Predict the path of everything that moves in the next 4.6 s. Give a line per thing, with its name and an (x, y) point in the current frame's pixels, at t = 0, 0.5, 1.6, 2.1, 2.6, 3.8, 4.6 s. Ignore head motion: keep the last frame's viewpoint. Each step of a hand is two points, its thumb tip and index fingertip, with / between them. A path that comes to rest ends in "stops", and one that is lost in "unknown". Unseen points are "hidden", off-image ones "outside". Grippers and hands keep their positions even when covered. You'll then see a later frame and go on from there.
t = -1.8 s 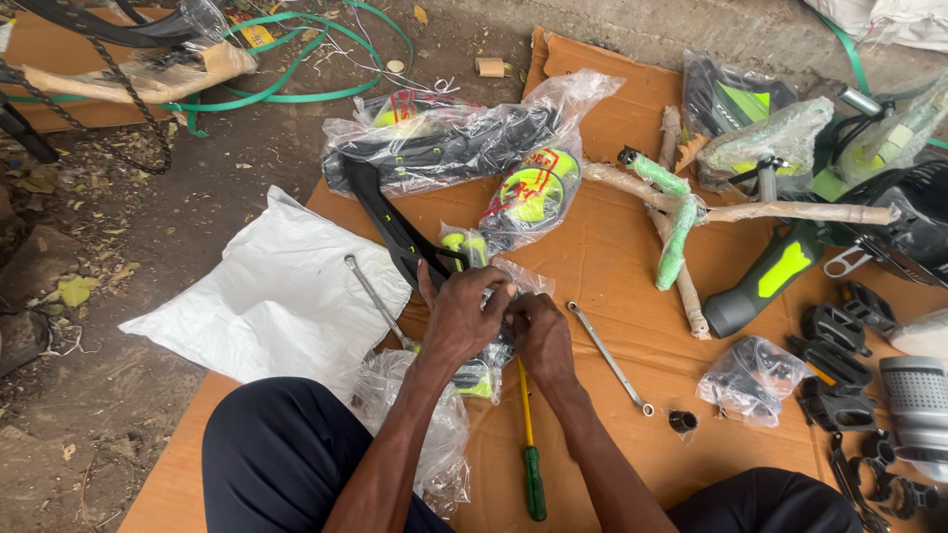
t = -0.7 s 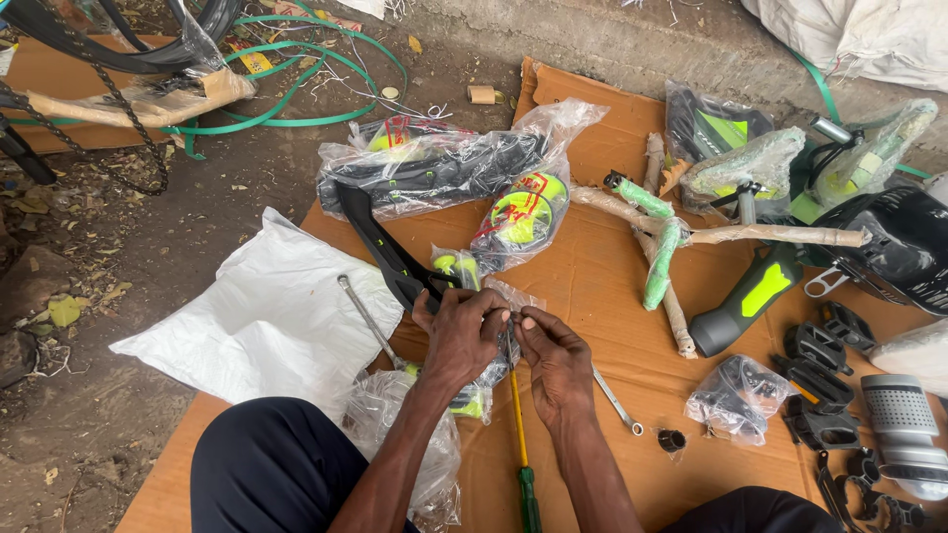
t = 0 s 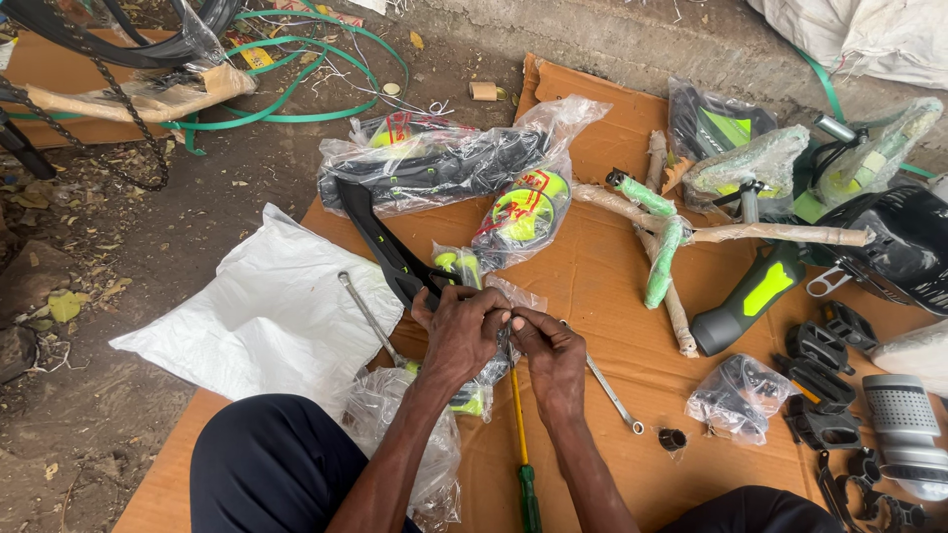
black and neon mudguard with metal bracket: (385, 250) (385, 250) (397, 246) (456, 190) (448, 194) (449, 199) (440, 206)
yellow screwdriver with green handle: (524, 453) (524, 453) (524, 453) (524, 429) (517, 372) (503, 378) (521, 375)
left hand: (506, 314)/(505, 314) (506, 318)/(506, 318) (451, 321)/(454, 310) (394, 210)/(401, 209) (440, 229)/(431, 215) (433, 234)/(429, 224) (441, 241)/(430, 220)
right hand: (515, 323)/(512, 313) (536, 314)/(508, 360) (542, 434)/(560, 436) (522, 453)/(530, 426) (518, 414)/(527, 358) (513, 400)/(517, 396) (517, 397)/(516, 377)

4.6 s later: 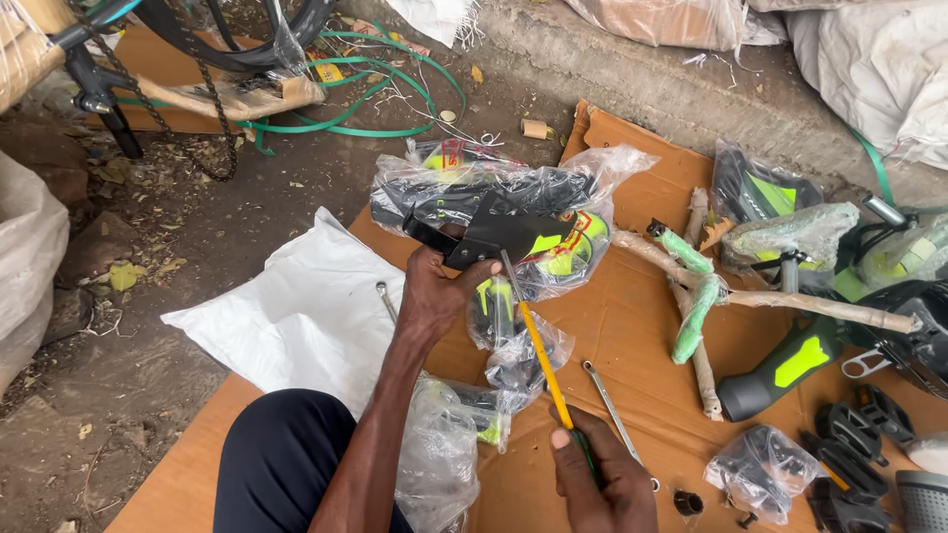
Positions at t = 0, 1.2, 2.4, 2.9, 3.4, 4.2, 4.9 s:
black and neon mudguard with metal bracket: (507, 232) (508, 238) (495, 244) (449, 217) (569, 352) (853, 419) (811, 334)
yellow screwdriver with green handle: (560, 406) (538, 420) (543, 416) (542, 425) (575, 408) stops
left hand: (499, 265)/(490, 244) (498, 271)/(484, 267) (491, 277)/(467, 273) (398, 214)/(390, 206) (480, 259)/(483, 262) (494, 282)/(494, 281) (499, 280)/(500, 281)
right hand: (555, 427)/(554, 408) (535, 453)/(556, 405) (538, 436)/(555, 417) (534, 451)/(569, 414) (584, 493)/(607, 495) (812, 414)/(856, 440) (760, 342)/(803, 315)

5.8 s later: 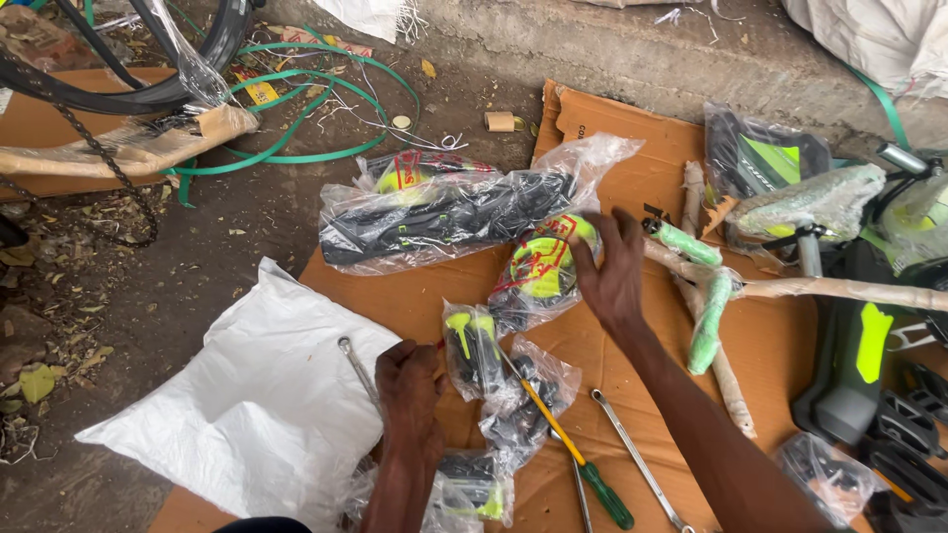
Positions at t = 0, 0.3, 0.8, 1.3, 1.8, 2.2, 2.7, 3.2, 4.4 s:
black and neon mudguard with pointed tip: (444, 218) (441, 220) (487, 368) (512, 357) outside (640, 503) (775, 477) (522, 390) (510, 436)
long clear plastic bag: (471, 210) (466, 216) (487, 369) (511, 339) outside (696, 518) (773, 454) (525, 381) (515, 437)
left hand: (432, 349)/(415, 342) (442, 340)/(438, 335) (478, 349)/(469, 332) (519, 356)/(495, 316) (598, 471)/(602, 468) outside (536, 404)/(504, 341) (529, 391)/(516, 352) (513, 377)/(516, 377)
right hand: (575, 241)/(590, 216) (574, 198)/(564, 194) (674, 436)/(645, 419) outside/(641, 357) outside outside/(844, 511) outside outside/(611, 514) (511, 388)/(511, 367)

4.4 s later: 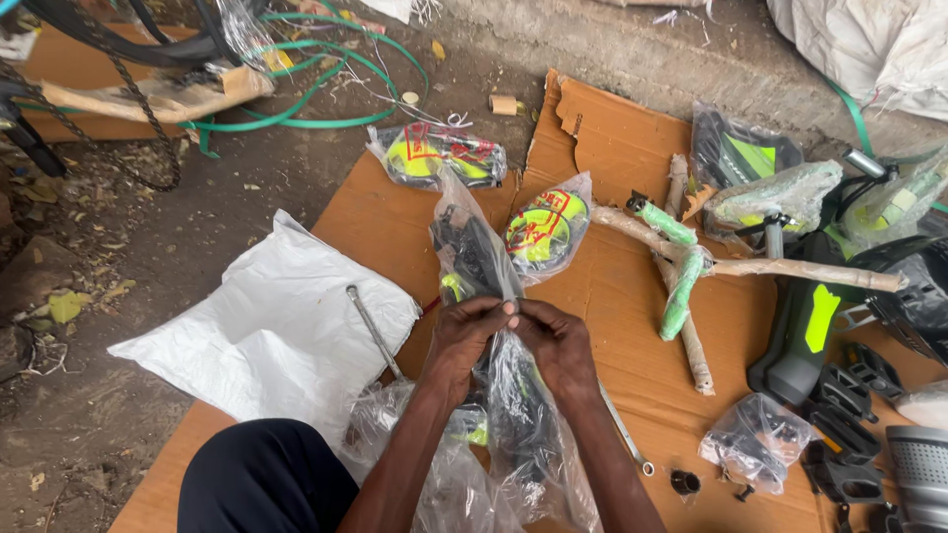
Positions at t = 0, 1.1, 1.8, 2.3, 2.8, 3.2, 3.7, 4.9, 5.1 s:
black and neon mudguard with pointed tip: (507, 363) (541, 385) (538, 394) (534, 406) (559, 413) (561, 424) (555, 422) (548, 407) (549, 408)
long clear plastic bag: (511, 363) (546, 386) (546, 395) (542, 414) (545, 412) (559, 431) (550, 436) (525, 434) (526, 431)
left hand: (513, 312)/(515, 313) (538, 355)/(515, 365) (515, 319)/(518, 314) (527, 328)/(536, 316) (497, 310)/(502, 319) (542, 346)/(524, 296) (531, 333)/(525, 321) (460, 274)/(476, 288) (448, 288)/(441, 279)
right hand: (511, 322)/(510, 307) (602, 332)/(594, 325) (536, 322)/(537, 295) (551, 313)/(548, 310) (622, 318)/(621, 324) (582, 327)/(590, 299) (560, 321)/(558, 309) (575, 281)/(570, 272) (570, 285)/(544, 295)

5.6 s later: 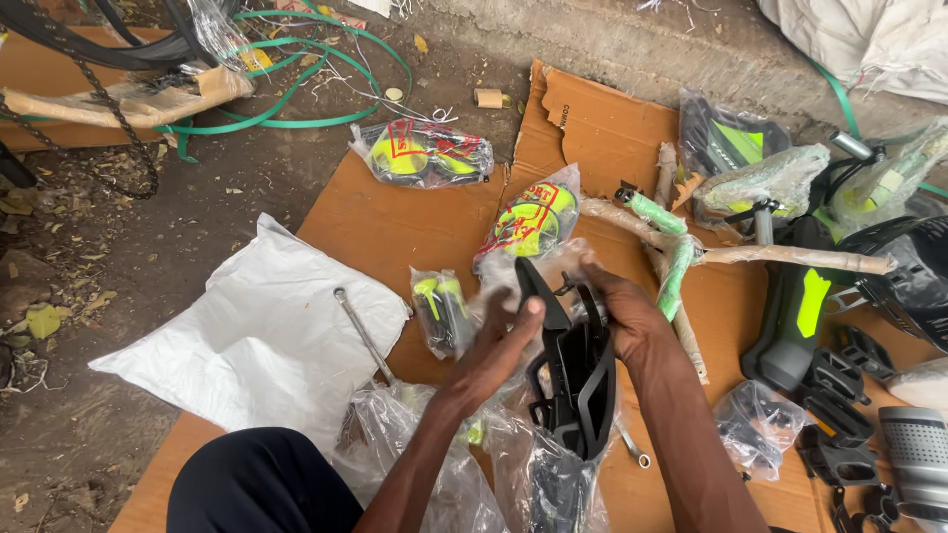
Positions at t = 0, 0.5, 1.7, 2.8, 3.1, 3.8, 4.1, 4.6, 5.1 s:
black and neon mudguard with pointed tip: (560, 392) (511, 379) (448, 300) (451, 305) (449, 299) (484, 333) (468, 330) (478, 344) (506, 325)
black mudguard with small green clips: hidden hidden (519, 327) (504, 353) (495, 335) (529, 357) (523, 351) (536, 297) (536, 297)
long clear plastic bag: (541, 452) (556, 440) (654, 465) (450, 496) outside stops
left hand: (533, 308)/(518, 289) (546, 330)/(464, 273) (375, 255)/(345, 279) (416, 284)/(411, 278) (411, 277)/(410, 279) (450, 278)/(461, 265) (424, 273)/(438, 266) (455, 283)/(464, 285) (511, 325)/(518, 321)
right hand: (585, 256)/(573, 270) (592, 287)/(578, 270) (630, 477)/(666, 405) (368, 478)/(349, 441) (516, 378)/(506, 364) (484, 510)/(522, 401) (523, 471)/(571, 375) (631, 326)/(671, 310) (527, 315)/(540, 311)

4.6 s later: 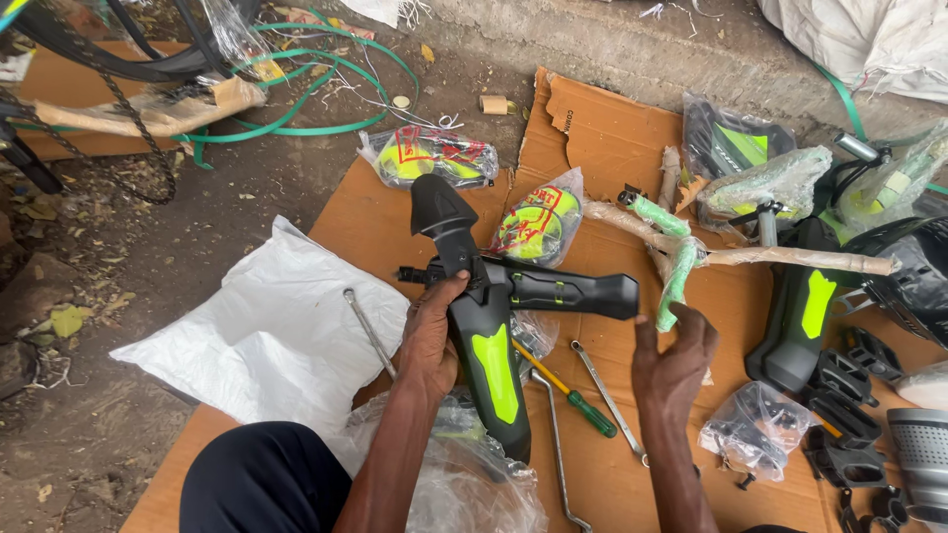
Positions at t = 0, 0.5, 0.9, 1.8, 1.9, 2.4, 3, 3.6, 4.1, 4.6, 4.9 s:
black and neon mudguard with pointed tip: (483, 333) (511, 315) (544, 355) (537, 381) (533, 381) (538, 377) (526, 374) (518, 364) (536, 376) stops
small black clip with bolt: hidden hidden hidden hidden hidden hidden (516, 342) (527, 340) (546, 330) (545, 336) (545, 338)
left hand: (461, 275)/(470, 277) (515, 316)/(522, 312) (510, 318)/(508, 315) (515, 350)/(515, 329) (511, 353)/(515, 328) (514, 357)/(517, 334) (495, 343)/(513, 326) (476, 313)/(479, 303) (529, 330)/(532, 330) stops
right hand: (633, 317)/(671, 301) (531, 305)/(543, 302) (555, 315)/(553, 315) (518, 359)/(518, 331) (529, 357)/(527, 330) (531, 358)/(530, 339) (529, 353)/(537, 353) (528, 353)/(535, 350) (558, 337)/(561, 322) (558, 343)/(559, 328) (559, 344)/(558, 334)

